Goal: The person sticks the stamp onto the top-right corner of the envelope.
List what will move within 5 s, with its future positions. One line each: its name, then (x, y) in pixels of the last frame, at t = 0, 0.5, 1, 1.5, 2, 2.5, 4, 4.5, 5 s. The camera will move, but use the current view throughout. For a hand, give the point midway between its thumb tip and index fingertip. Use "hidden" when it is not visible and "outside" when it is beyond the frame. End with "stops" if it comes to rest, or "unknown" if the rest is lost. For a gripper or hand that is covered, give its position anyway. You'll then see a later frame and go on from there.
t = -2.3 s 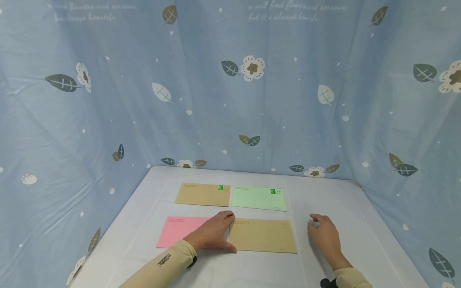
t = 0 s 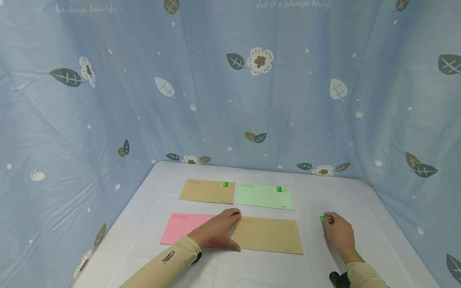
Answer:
green postage stamp: (324, 218) (323, 218) (321, 218) (319, 218) (316, 218) (312, 219) (298, 220) (292, 219) (288, 220)
right hand: (326, 222) (327, 221) (326, 220) (323, 220) (320, 220) (316, 220) (300, 221) (295, 221) (290, 222)

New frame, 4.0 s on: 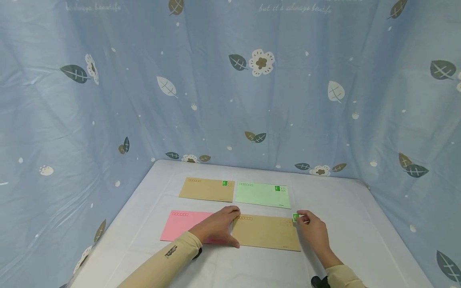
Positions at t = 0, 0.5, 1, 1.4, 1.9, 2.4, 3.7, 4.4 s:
green postage stamp: (296, 218) (291, 217) (287, 218) (284, 220) stops
right hand: (298, 219) (293, 219) (289, 220) (286, 221) (284, 224) stops

